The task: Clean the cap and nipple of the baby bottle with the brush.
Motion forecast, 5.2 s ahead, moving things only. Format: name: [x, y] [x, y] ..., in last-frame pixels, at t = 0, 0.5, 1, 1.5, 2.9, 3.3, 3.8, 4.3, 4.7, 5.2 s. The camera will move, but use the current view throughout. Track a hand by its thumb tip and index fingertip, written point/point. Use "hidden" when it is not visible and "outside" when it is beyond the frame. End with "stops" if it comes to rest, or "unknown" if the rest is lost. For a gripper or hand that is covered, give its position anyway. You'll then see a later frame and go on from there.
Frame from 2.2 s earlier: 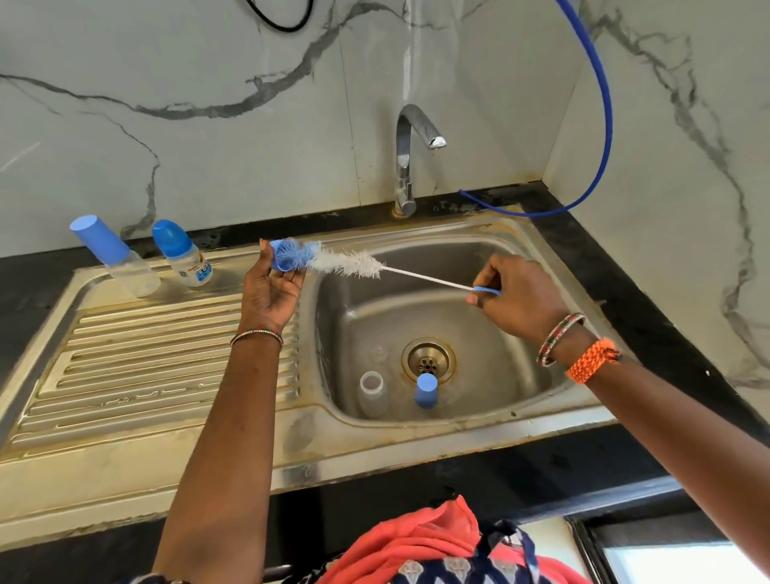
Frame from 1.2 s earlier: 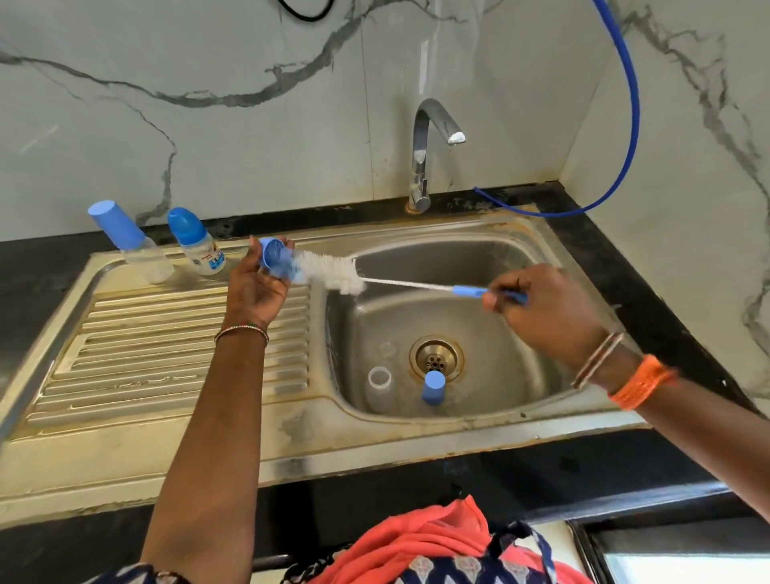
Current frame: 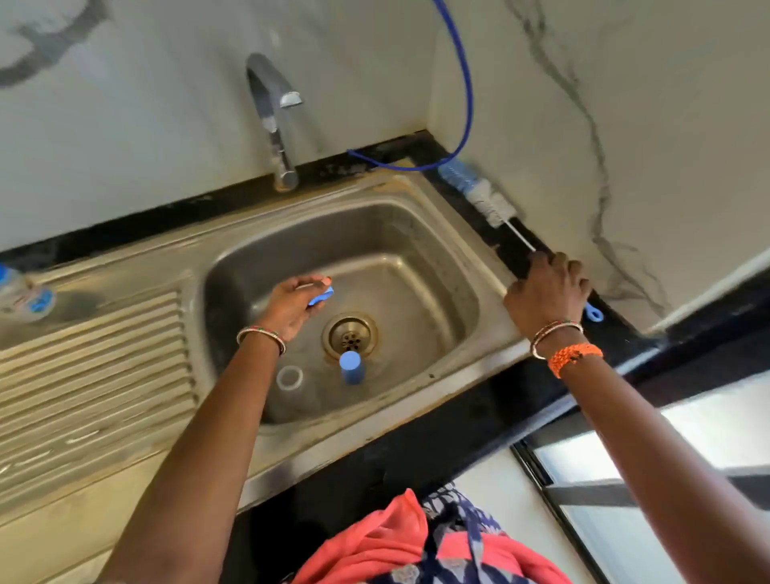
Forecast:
blue and white bottle brush: [505, 222] [495, 217] [495, 217] [495, 217] [485, 230] [426, 267] [454, 296] [364, 280] [312, 282] [302, 277]
blue bottle collar ring: [320, 296] [290, 307] [295, 320] hidden [297, 321] stops
clear bottle nipple: hidden hidden hidden [289, 328] [383, 278] [250, 294] [332, 210] [202, 249] [152, 275] [139, 264]
left hand: [328, 282]/[324, 279] [304, 314]/[273, 276] [259, 305]/[253, 280] [254, 322]/[258, 301] [373, 273]/[391, 286] [255, 297]/[248, 296] [320, 208]/[334, 215] [176, 248]/[198, 257] [118, 271]/[141, 287] [111, 259]/[136, 268]
right hand: [523, 287]/[534, 268] [303, 320]/[285, 301] [301, 331]/[294, 311] [282, 326]/[277, 320] [537, 281]/[536, 295] [504, 315]/[483, 298] [515, 326]/[511, 337] [440, 302]/[438, 295] [382, 302]/[379, 293] [380, 283]/[377, 284]

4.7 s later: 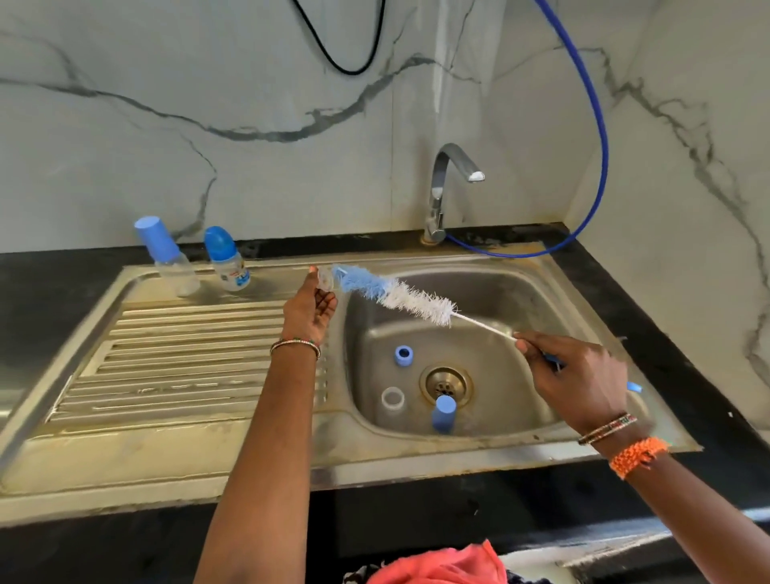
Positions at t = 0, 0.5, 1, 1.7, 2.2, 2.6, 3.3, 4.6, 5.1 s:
blue and white bottle brush: [452, 314] [447, 309] [412, 303] [408, 310] [386, 283] [395, 295] [383, 282] [394, 302] [386, 288]
clear bottle nipple: [327, 278] [324, 267] [310, 284] [297, 283] [288, 275] [289, 265] hidden [284, 272] [287, 274]
left hand: [318, 266]/[326, 282] [321, 256]/[330, 268] [307, 271]/[314, 275] [294, 275]/[313, 277] [291, 269]/[302, 261] [292, 263]/[301, 252] [278, 256]/[301, 261] [280, 264]/[312, 260] [287, 262]/[309, 266]
right hand: [520, 342]/[516, 336] [523, 325]/[513, 329] [481, 312]/[474, 317] [466, 326]/[476, 331] [504, 295]/[503, 287] [496, 326]/[495, 339] [503, 299]/[484, 285] [470, 322]/[484, 348] [485, 287]/[485, 288]

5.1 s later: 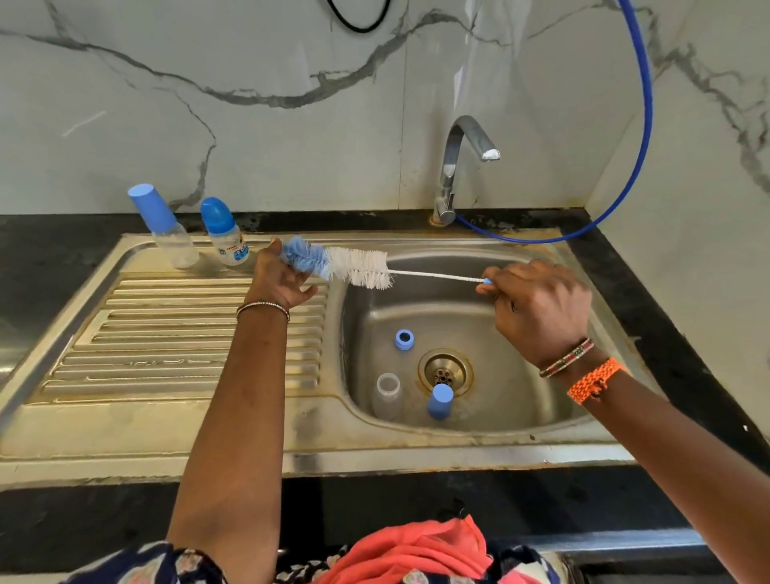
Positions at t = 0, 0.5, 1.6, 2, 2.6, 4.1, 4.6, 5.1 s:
blue and white bottle brush: [389, 271] [390, 281] [389, 265] [419, 229] [410, 266] [421, 226] [444, 239] [479, 265]
clear bottle nipple: [284, 252] [278, 242] [277, 209] [302, 204] [286, 222] hidden hidden hidden
light blue bottle cap: [440, 400] [440, 400] [440, 400] [440, 400] [440, 400] [440, 400] [448, 399] [371, 273]
left hand: [283, 239]/[307, 245] [276, 241]/[296, 238] [278, 202]/[300, 203] [311, 214]/[313, 215] [294, 208]/[298, 206] [412, 354]/[419, 333] [441, 404]/[449, 394] [362, 265]/[373, 268]
right hand: [489, 280]/[490, 280] [467, 304]/[476, 318] [475, 315]/[464, 325] [531, 281]/[516, 267] [495, 309]/[480, 316] [470, 278]/[462, 289] [494, 292]/[486, 299] [550, 314]/[542, 322]

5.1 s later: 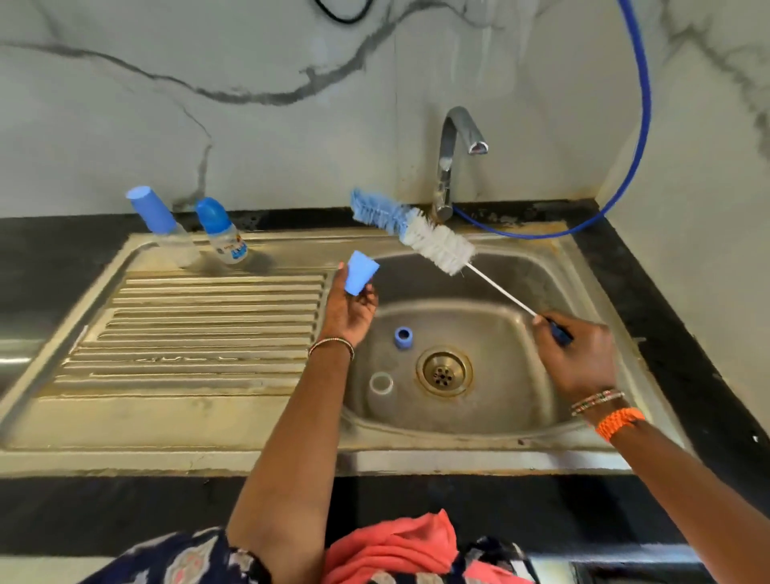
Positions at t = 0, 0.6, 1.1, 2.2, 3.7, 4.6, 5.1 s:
blue and white bottle brush: [467, 264] [457, 299] [413, 306] [367, 296] [386, 274] [362, 292] [362, 277]
light blue bottle cap: [359, 272] [324, 261] [309, 257] [283, 297] [284, 287] [270, 294] [268, 276]
left hand: [350, 264]/[362, 267] [309, 246]/[328, 258] [304, 232]/[304, 237] [271, 292]/[282, 291] [273, 261]/[300, 271] [269, 274]/[298, 283] [262, 257]/[284, 261]
right hand: [538, 315]/[533, 323] [561, 342]/[549, 335] [506, 341]/[497, 370] [464, 290]/[468, 294] [475, 268]/[483, 265] [477, 297]/[483, 289] [481, 287]/[474, 279]

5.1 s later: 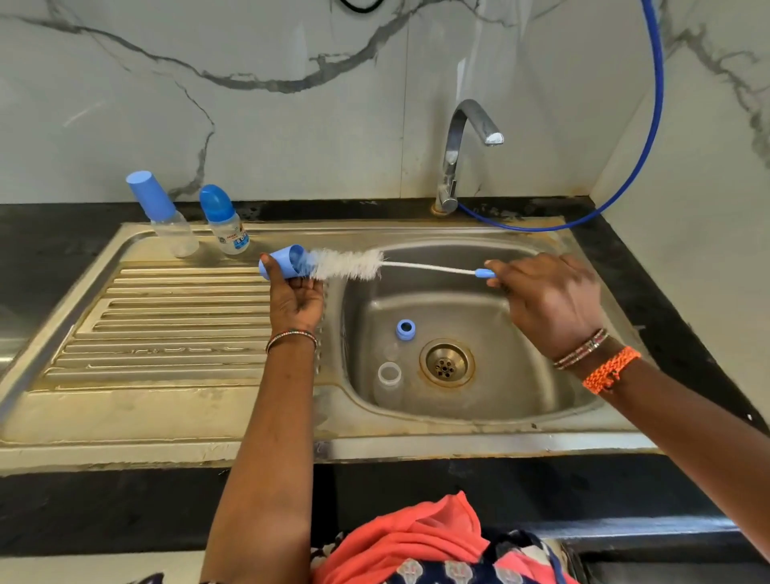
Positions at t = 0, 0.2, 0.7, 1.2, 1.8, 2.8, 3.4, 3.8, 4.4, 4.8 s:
blue and white bottle brush: [381, 263] [381, 265] [386, 261] [380, 255] [391, 260] [392, 269] [432, 282] [503, 286] [677, 326] [678, 330]
light blue bottle cap: [283, 263] [281, 263] [288, 267] [288, 253] [299, 260] [292, 261] [281, 264] [406, 286] [549, 304] [519, 317]
left hand: [278, 243]/[296, 249] [274, 256]/[290, 248] [283, 251]/[296, 256] [294, 240]/[300, 242] [295, 254]/[311, 257] [284, 244]/[300, 246] [263, 242]/[275, 249] [397, 256]/[404, 278] [544, 297]/[545, 304] [512, 303]/[517, 311]
right hand: [501, 273]/[494, 265] [487, 282]/[484, 285] [490, 259]/[492, 274] [474, 263]/[488, 271] [476, 270]/[493, 294] [471, 261]/[489, 270] [507, 316]/[501, 330] [576, 307]/[577, 322] [726, 407]/[722, 401] [553, 320]/[564, 292]

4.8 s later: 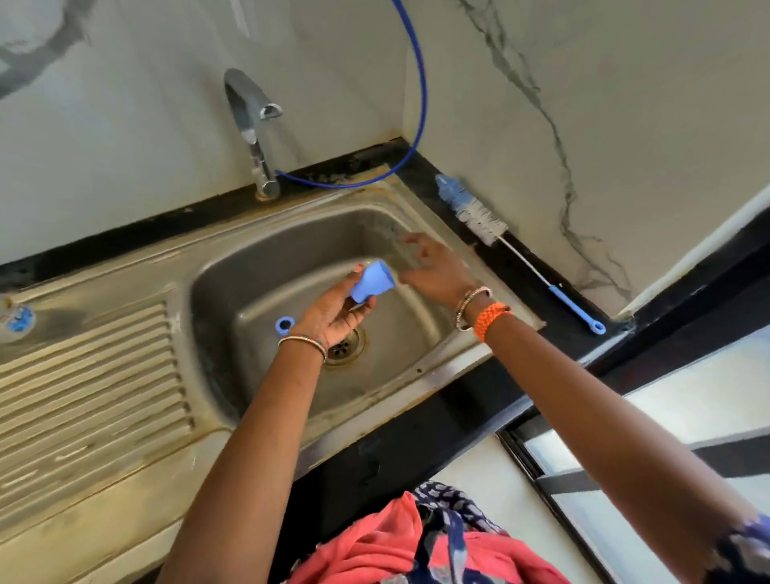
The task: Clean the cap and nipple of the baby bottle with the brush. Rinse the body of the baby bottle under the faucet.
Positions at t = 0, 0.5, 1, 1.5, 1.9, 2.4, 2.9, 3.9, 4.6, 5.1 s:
light blue bottle cap: [372, 281] [323, 372] [328, 373] stops
clear baby bottle body: [278, 392] [278, 392] [278, 384] [295, 310] [279, 223] [278, 236] [284, 214] [283, 219] [293, 224] [287, 215]
left hand: [362, 269]/[368, 276] [235, 340]/[239, 331] [236, 352]/[232, 340] [304, 300]/[293, 300] [251, 215]/[287, 222] [259, 226]/[296, 238] [270, 234]/[299, 235] [268, 245]/[295, 236] [276, 241]/[304, 233] [275, 242]/[296, 226]
right hand: [400, 272]/[401, 241] [327, 368]/[317, 366] [278, 404]/[259, 365] [293, 286]/[301, 263] [290, 164]/[287, 192] [262, 179]/[261, 190] [280, 216]/[282, 228] [255, 191]/[261, 201] [268, 191]/[276, 209] [255, 202]/[264, 208]

